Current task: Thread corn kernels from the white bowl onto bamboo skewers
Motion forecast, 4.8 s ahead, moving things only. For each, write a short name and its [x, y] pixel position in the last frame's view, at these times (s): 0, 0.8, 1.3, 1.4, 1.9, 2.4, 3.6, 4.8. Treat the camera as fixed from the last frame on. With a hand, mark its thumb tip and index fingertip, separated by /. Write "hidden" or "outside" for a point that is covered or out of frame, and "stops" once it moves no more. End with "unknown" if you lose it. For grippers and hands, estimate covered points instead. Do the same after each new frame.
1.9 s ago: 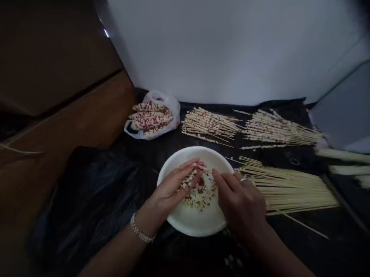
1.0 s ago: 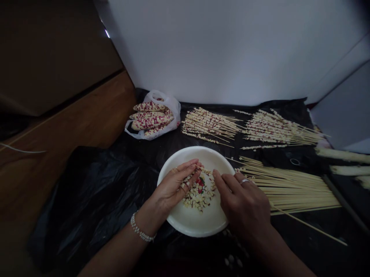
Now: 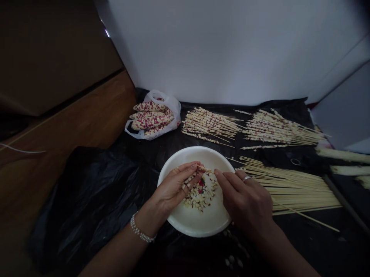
left hand: [196, 168]/[198, 163] [186, 159]/[198, 159] [189, 163]/[199, 160] [191, 165]/[198, 160] [195, 167]/[197, 163] stops

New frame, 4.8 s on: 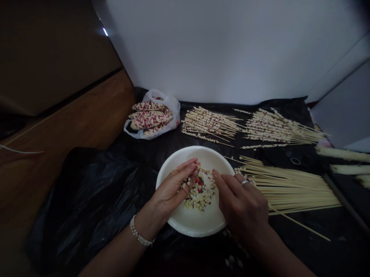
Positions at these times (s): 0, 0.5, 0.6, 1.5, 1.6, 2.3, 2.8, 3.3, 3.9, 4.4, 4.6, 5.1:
bamboo skewer with corn kernels: [269, 207] [268, 207] [267, 207] [264, 193] [263, 197] [263, 200] [267, 206] [271, 204] [272, 204] [272, 204] [272, 204] [267, 197]
handful of corn kernels: [188, 180] [189, 183] [189, 182] [180, 172] [184, 178] [193, 184] [194, 177] [194, 178] [194, 177] [193, 178] [192, 178] [196, 175]
left hand: [195, 167]/[194, 161] [197, 169]/[197, 164] [196, 167]/[196, 162] [184, 160]/[184, 153] [188, 161]/[187, 156] [193, 165]/[204, 163] [186, 165]/[200, 162] [196, 168]/[197, 162] [198, 169]/[202, 163] [196, 168]/[200, 162] [195, 168]/[199, 162] [199, 171]/[201, 160]
right hand: [223, 185]/[213, 172] [222, 184]/[213, 171] [221, 184]/[212, 170] [237, 187]/[231, 183] [232, 187]/[225, 184] [228, 185]/[213, 167] [223, 192]/[204, 176] [230, 187]/[211, 171] [231, 187]/[211, 172] [231, 187]/[211, 172] [231, 187]/[211, 171] [230, 184]/[215, 169]

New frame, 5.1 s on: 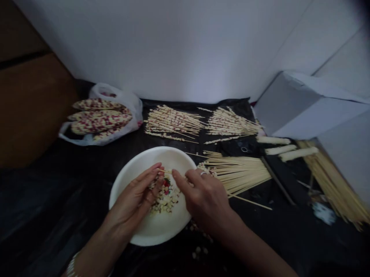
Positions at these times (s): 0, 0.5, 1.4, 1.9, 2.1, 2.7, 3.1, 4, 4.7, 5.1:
bamboo skewer with corn kernels: [219, 190] [219, 194] [220, 199] [218, 199] stops
handful of corn kernels: [155, 182] [157, 183] [152, 186] [149, 184] [147, 182] [146, 178] [147, 180] [146, 185] stops
left hand: [159, 176]/[160, 164] [162, 174]/[161, 165] [154, 176]/[160, 168] [155, 177]/[156, 166] [153, 176]/[153, 165] [153, 177]/[151, 159] [152, 175]/[153, 164] [151, 174]/[154, 166] [151, 174]/[150, 168] [151, 175]/[149, 168]
right hand: [188, 185]/[174, 172] [186, 187]/[175, 173] [188, 184]/[172, 170] [188, 185]/[171, 173] [187, 187]/[169, 175] stops

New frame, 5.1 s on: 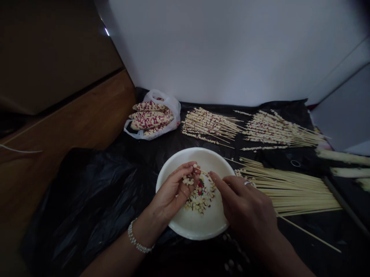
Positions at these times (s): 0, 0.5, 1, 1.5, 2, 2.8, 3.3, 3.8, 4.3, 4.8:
bamboo skewer with corn kernels: [271, 210] [270, 210] [269, 209] [266, 210] [259, 211] [262, 209] [263, 209] [269, 213] stops
left hand: [194, 170]/[193, 163] [194, 169]/[194, 163] [194, 168]/[195, 163] [196, 170]/[197, 166] [198, 172]/[202, 167] [196, 172]/[198, 162] [194, 174]/[197, 158] [197, 174]/[197, 157] [199, 178]/[199, 157] [191, 168]/[200, 160]

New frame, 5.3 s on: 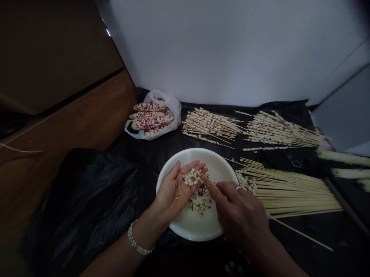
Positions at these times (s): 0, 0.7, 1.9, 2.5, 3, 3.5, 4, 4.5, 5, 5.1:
bamboo skewer with corn kernels: [268, 215] [268, 215] [267, 214] [261, 215] [259, 217] [257, 216] [260, 215] stops
left hand: [185, 163]/[198, 160] [194, 172]/[200, 164] [192, 170]/[191, 165] [193, 169]/[192, 164] [195, 171]/[194, 165] [193, 166]/[198, 166] [191, 168]/[196, 163] stops
right hand: [223, 196]/[205, 179] [227, 190]/[211, 173] [226, 191]/[210, 176] [226, 194]/[209, 174] [227, 195]/[210, 175] [226, 195]/[210, 172] [225, 194]/[209, 173] [225, 194]/[210, 176] [225, 194]/[208, 173] [225, 193]/[209, 172]

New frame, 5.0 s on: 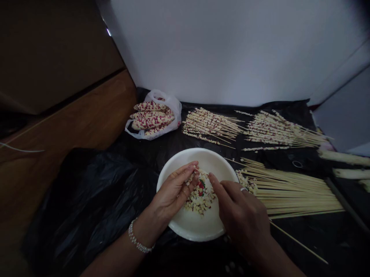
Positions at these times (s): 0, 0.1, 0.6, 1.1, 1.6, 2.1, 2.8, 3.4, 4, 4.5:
left hand: [194, 169]/[194, 162] [194, 169]/[194, 163] [195, 171]/[195, 165] [195, 170]/[195, 167] [189, 163]/[199, 162] [183, 161]/[201, 161] [192, 169]/[195, 165] [192, 170]/[195, 161] [196, 175]/[195, 158] [195, 174]/[196, 159]

